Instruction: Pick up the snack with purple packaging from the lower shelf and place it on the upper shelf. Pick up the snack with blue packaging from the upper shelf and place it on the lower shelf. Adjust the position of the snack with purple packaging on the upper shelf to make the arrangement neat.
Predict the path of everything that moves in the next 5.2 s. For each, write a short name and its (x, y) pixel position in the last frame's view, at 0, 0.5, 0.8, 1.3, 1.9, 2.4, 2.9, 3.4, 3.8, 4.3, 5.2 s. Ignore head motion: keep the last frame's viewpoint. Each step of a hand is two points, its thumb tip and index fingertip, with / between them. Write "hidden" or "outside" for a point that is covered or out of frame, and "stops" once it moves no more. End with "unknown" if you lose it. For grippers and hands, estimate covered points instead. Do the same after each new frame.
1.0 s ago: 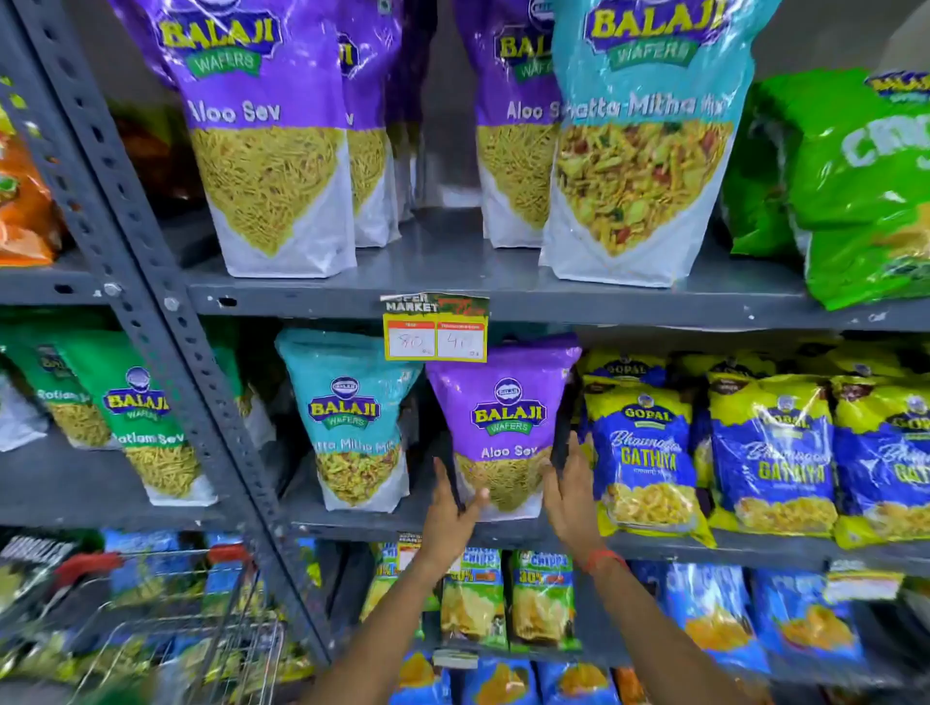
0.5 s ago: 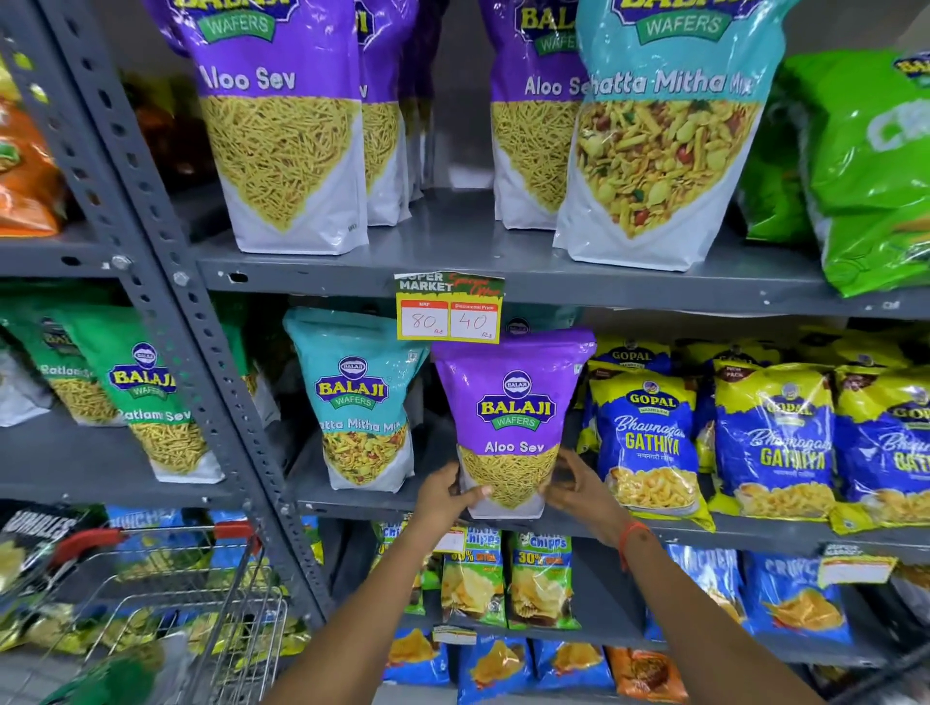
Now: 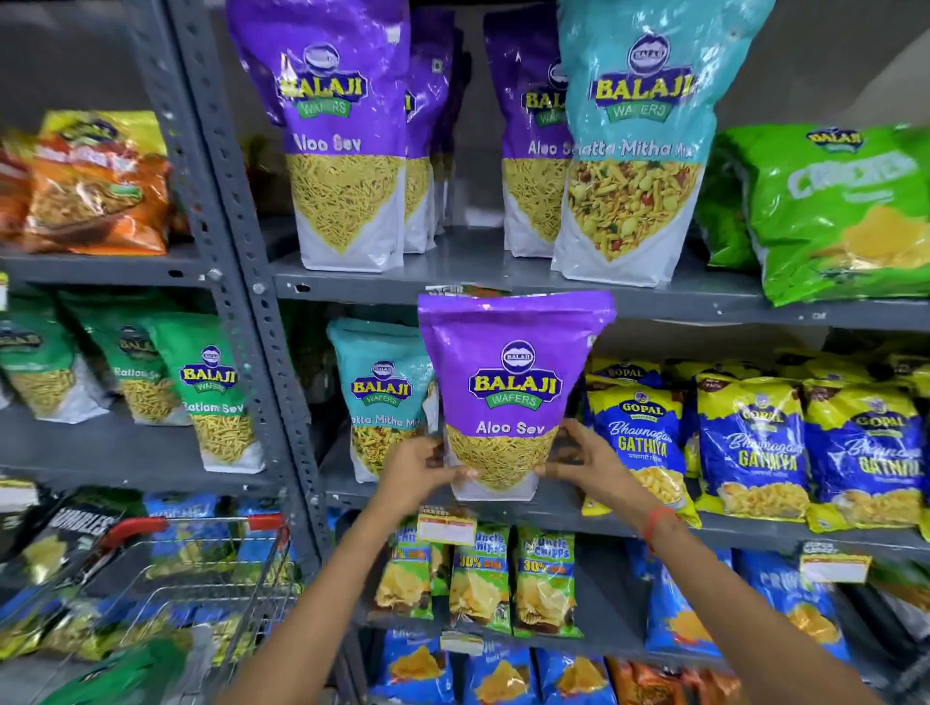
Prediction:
purple Balaji Aloo Sev pouch: (511, 395) (492, 201) (479, 127) (475, 145) stops
teal-blue Balaji Khatta Mitha pouch: (639, 142) (639, 142) (639, 142) (639, 142) (639, 142) (651, 154) (647, 237) (531, 400) (515, 426) (518, 422) (525, 412)
left hand: (479, 473)/(457, 465) (454, 315)/(437, 317) (459, 231)/(441, 224) (462, 223)/(424, 228) (603, 216)/(562, 164) (627, 210)/(588, 196) (612, 306)/(593, 276) (515, 460)/(491, 420) (506, 472)/(488, 449) (503, 471)/(487, 446) (513, 411)/(494, 422)
right hand: (537, 474)/(540, 433) (549, 309)/(555, 263) (536, 223)/(540, 198) (524, 226)/(514, 208) (627, 206)/(677, 176) (655, 231)/(680, 211) (648, 328)/(657, 297) (539, 470)/(564, 423) (527, 476)/(547, 437) (530, 474)/(550, 438) (553, 362)/(557, 363)

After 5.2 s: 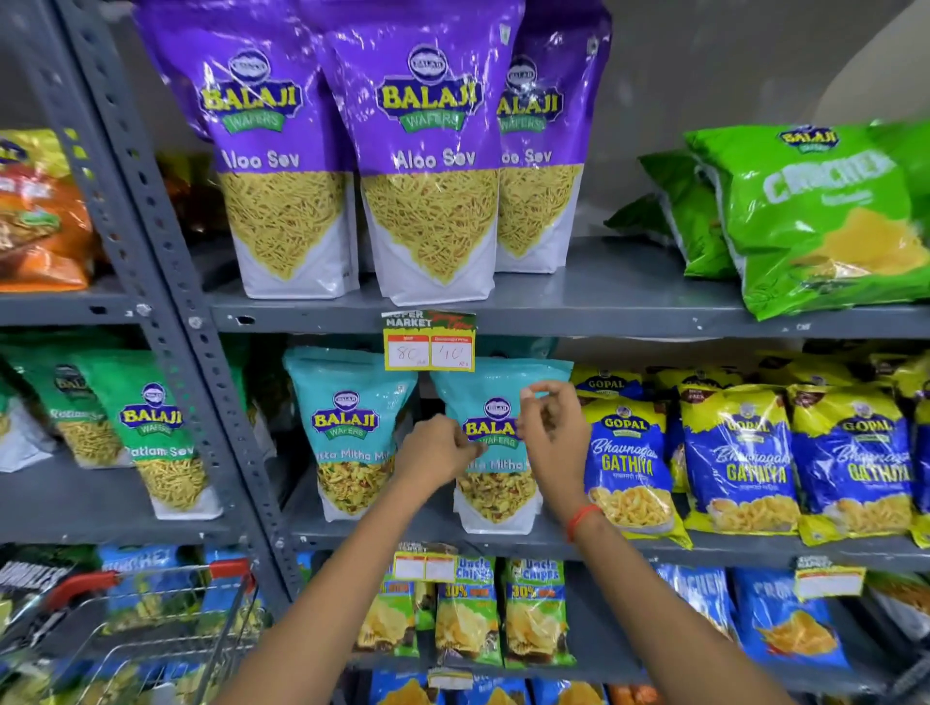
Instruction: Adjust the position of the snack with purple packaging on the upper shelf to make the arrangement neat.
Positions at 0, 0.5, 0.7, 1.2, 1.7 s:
purple Balaji Aloo Sev pouch: (426, 150) (426, 150) (429, 155) (492, 156) (521, 154)
left hand: (486, 441)/(467, 454) (429, 200)/(390, 175) (432, 243)/(370, 201) (486, 251)/(422, 220) (509, 253)/(472, 238)
right hand: (525, 390)/(529, 391) (489, 207)/(498, 201) (460, 223)/(493, 194) (522, 232)/(533, 212) (548, 251)/(561, 222)

